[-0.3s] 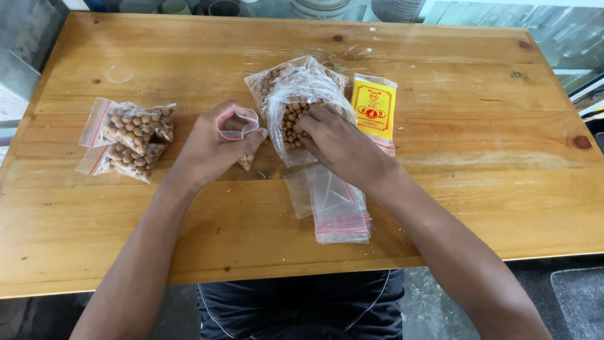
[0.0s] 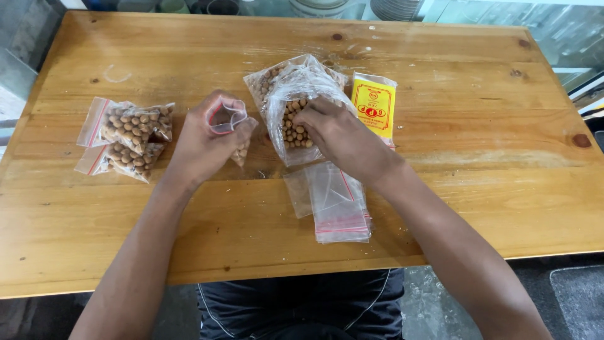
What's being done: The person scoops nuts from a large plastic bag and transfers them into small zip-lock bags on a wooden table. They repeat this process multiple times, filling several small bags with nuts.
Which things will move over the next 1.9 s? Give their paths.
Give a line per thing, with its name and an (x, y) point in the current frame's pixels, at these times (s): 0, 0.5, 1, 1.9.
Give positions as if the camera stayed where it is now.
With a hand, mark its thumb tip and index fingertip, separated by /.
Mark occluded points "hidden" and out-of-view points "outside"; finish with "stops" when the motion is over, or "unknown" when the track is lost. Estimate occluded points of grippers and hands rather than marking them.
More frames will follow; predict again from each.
small zip-lock bag with nuts: (233, 130) (242, 129) (246, 133) (236, 129)
left hand: (250, 124)/(245, 113) (264, 142)/(257, 111) (266, 143)/(266, 119) (256, 129)/(254, 113)
right hand: (306, 128)/(296, 125) (298, 132)/(289, 122) (294, 119)/(286, 107) (288, 140)/(288, 106)

